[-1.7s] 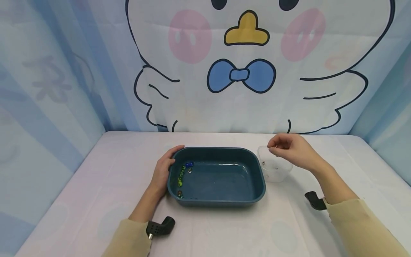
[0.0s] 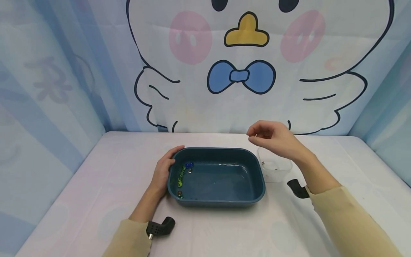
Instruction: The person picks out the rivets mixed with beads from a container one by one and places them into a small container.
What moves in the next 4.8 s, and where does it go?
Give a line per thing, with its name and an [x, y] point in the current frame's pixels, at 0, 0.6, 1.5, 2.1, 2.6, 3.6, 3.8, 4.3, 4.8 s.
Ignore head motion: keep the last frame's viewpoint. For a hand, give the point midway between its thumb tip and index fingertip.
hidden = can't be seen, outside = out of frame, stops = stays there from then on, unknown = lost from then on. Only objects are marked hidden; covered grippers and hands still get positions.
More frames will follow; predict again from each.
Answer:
right hand: [249, 138] [226, 135] [203, 147] [197, 158] [195, 166] [197, 175] [198, 175] [202, 176] [202, 171]

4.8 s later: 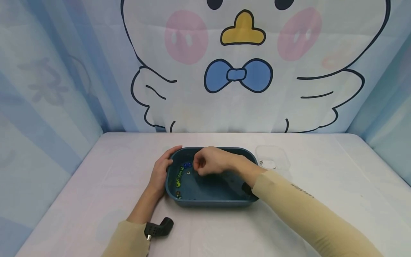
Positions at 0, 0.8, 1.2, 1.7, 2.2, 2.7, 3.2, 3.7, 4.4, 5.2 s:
small metal rivet: hidden [192, 165] [194, 156] [203, 147] [218, 144] [236, 144] [251, 146] [260, 149] [268, 178] [268, 178]
right hand: [200, 171] [196, 164] [197, 157] [206, 149] [222, 144] [238, 145] [252, 146] [261, 150] [264, 149] [246, 136]

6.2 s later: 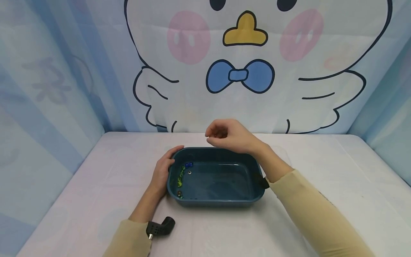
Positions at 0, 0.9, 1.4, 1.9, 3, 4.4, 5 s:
small metal rivet: [189, 173] [189, 173] [189, 173] [189, 173] hidden [193, 162] [200, 146]
right hand: [209, 139] [195, 156] [193, 164] [192, 170] [199, 176] [196, 161] [203, 147]

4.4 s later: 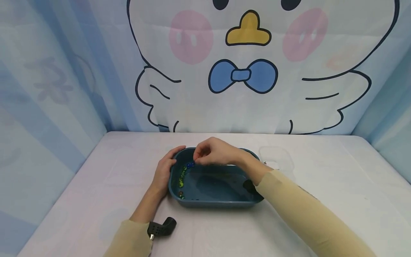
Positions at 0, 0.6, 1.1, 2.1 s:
small metal rivet: [195, 163] [202, 146] [229, 140] hidden
right hand: [198, 162] [205, 147] [232, 140] unknown

